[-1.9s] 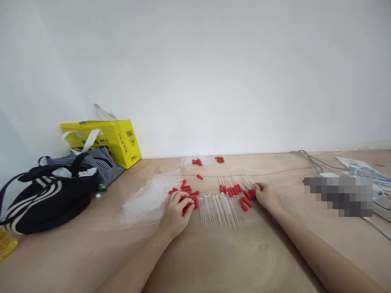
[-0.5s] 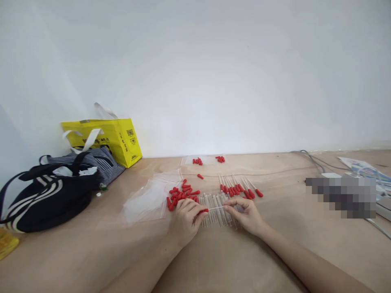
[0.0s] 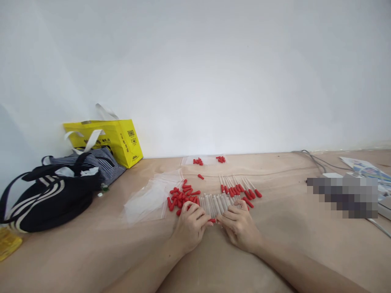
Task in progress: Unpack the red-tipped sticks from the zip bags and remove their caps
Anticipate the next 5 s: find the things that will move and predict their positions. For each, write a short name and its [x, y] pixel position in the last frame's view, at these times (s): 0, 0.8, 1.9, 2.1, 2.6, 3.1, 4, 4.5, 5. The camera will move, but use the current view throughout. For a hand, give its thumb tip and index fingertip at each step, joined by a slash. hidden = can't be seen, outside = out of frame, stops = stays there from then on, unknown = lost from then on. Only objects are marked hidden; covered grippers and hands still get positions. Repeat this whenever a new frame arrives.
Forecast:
clear glass dropper tube: [225, 219] [228, 223] [234, 210] [233, 211] hidden hidden hidden hidden hidden
red rubber cap: [211, 221] [214, 225] [178, 195] [178, 194] hidden hidden hidden hidden hidden
clear glass dropper tube: [250, 184] [250, 184] [250, 184] [250, 184] [252, 183] [255, 177] [229, 204] [231, 209] [229, 212]
red rubber cap: [258, 194] [258, 194] [258, 194] [258, 194] hidden hidden [215, 206] [220, 209] [220, 212]
left hand: [212, 220]/[210, 223] [210, 223]/[207, 232] [181, 194]/[184, 188] [181, 193]/[183, 188] [183, 193]/[183, 189] [193, 201]/[196, 198] [217, 205]/[217, 207] [220, 210]/[223, 209] [217, 209]/[217, 216]
right hand: [223, 220]/[218, 222] [228, 223]/[221, 225] [235, 204]/[226, 203] [232, 204]/[226, 206] [255, 188]/[256, 188] [256, 184]/[254, 185] [231, 203]/[231, 206] [227, 210]/[222, 210] [228, 212]/[223, 214]

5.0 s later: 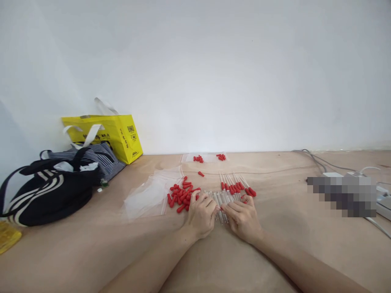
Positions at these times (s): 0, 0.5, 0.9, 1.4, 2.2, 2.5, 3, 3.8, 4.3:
clear glass dropper tube: [230, 209] [229, 209] [233, 207] [245, 185] [233, 206] [225, 231] [223, 226] [233, 189] [245, 203]
red rubber cap: [220, 209] [218, 209] [213, 205] [211, 201] hidden hidden hidden [200, 194] hidden
left hand: [217, 206]/[216, 213] [215, 204]/[214, 216] [209, 200]/[209, 212] [212, 203]/[214, 204] [212, 204]/[215, 200] [220, 217]/[235, 220] [221, 221]/[231, 222] [199, 196]/[197, 197] [210, 204]/[211, 198]
right hand: [228, 209]/[222, 211] [230, 209]/[222, 208] [235, 208]/[228, 208] [251, 191]/[242, 186] [243, 198]/[243, 204] [240, 200]/[238, 202] [235, 215]/[233, 215] [243, 189]/[243, 195] [241, 178]/[247, 192]

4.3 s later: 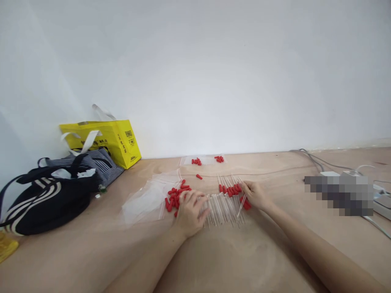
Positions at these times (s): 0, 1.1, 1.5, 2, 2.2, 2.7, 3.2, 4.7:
clear glass dropper tube: hidden hidden [241, 181] [236, 197] [230, 203] [222, 218] [223, 222] hidden
red rubber cap: hidden hidden hidden [231, 212] [220, 212] [210, 217] [211, 222] [176, 201]
red rubber cap: hidden hidden hidden [267, 189] [267, 189] [267, 189] [267, 189] [269, 177]
left hand: [208, 208]/[208, 201] [248, 240]/[251, 220] [242, 233]/[244, 221] [226, 214]/[227, 208] [222, 215]/[223, 214] [211, 218]/[213, 217] [208, 221]/[209, 225] [182, 199]/[183, 199]
right hand: [238, 181]/[245, 194] [237, 185]/[241, 188] [241, 181]/[242, 185] [235, 189]/[233, 197] [231, 196]/[230, 202] [225, 218]/[220, 219] [227, 222]/[224, 225] [249, 180]/[246, 179]

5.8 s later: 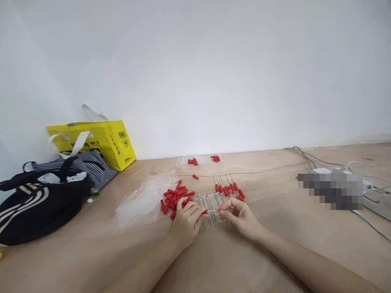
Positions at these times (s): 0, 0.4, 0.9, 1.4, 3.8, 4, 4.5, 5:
clear glass dropper tube: [216, 211] [221, 218] [221, 221] [242, 196] hidden hidden hidden hidden
red rubber cap: [204, 212] [209, 219] [209, 222] [188, 199] hidden hidden hidden hidden
clear glass dropper tube: hidden hidden hidden hidden [241, 181] [235, 195] [218, 215] [220, 224]
red rubber cap: hidden hidden hidden hidden [245, 191] [219, 204] [206, 215] [208, 225]
left hand: [208, 214]/[210, 212] [211, 220]/[209, 219] [209, 221]/[208, 225] [184, 204]/[191, 197] [194, 211]/[195, 214] [204, 215]/[205, 206] [208, 215]/[208, 217] [207, 223]/[205, 226]
right hand: [221, 211]/[221, 213] [222, 219]/[218, 221] [225, 222]/[222, 226] [246, 202]/[238, 195] [238, 183]/[237, 183] [224, 201]/[226, 200] [220, 216]/[215, 215] [222, 224]/[218, 226]

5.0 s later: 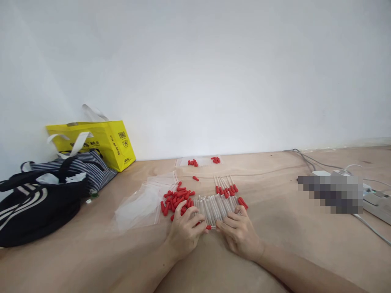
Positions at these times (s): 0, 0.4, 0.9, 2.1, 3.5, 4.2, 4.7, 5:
clear glass dropper tube: [221, 227] [234, 204] [228, 210] hidden hidden hidden hidden hidden
red rubber cap: [208, 227] [200, 215] [169, 194] hidden hidden hidden hidden hidden
clear glass dropper tube: hidden hidden hidden hidden [224, 226] [233, 207] [223, 208] [222, 210]
red rubber cap: hidden hidden hidden hidden [212, 227] [190, 213] [183, 186] hidden
left hand: [207, 226]/[205, 229] [195, 214]/[199, 212] [174, 196]/[172, 190] [179, 200]/[181, 199] [212, 226]/[208, 229] [191, 214]/[195, 214] [185, 188]/[186, 185] [194, 187]/[193, 188]
right hand: [223, 227]/[218, 229] [238, 212]/[228, 204] [230, 207]/[219, 202] unknown

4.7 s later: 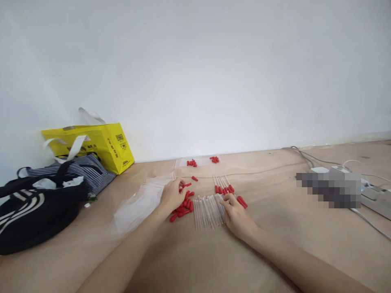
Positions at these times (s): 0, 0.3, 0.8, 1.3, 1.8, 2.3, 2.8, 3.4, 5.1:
clear glass dropper tube: hidden hidden [231, 180] [232, 179] [245, 172] [223, 210] [221, 226] [231, 214] hidden
red rubber cap: hidden hidden hidden hidden [241, 181] [211, 218] [208, 227] [201, 225] hidden
left hand: [184, 189]/[186, 186] [193, 187]/[192, 189] [203, 223]/[205, 225] [243, 242]/[249, 222] [233, 224]/[243, 218] [212, 220]/[214, 214] [210, 227]/[211, 228] [198, 221]/[202, 223] [178, 199]/[180, 197]
right hand: [229, 209]/[219, 206] [224, 211]/[218, 212] [231, 179]/[232, 178] [229, 173]/[232, 171] [244, 169]/[243, 171] [226, 209]/[226, 211] [221, 228]/[216, 228] [235, 216]/[228, 216] unknown

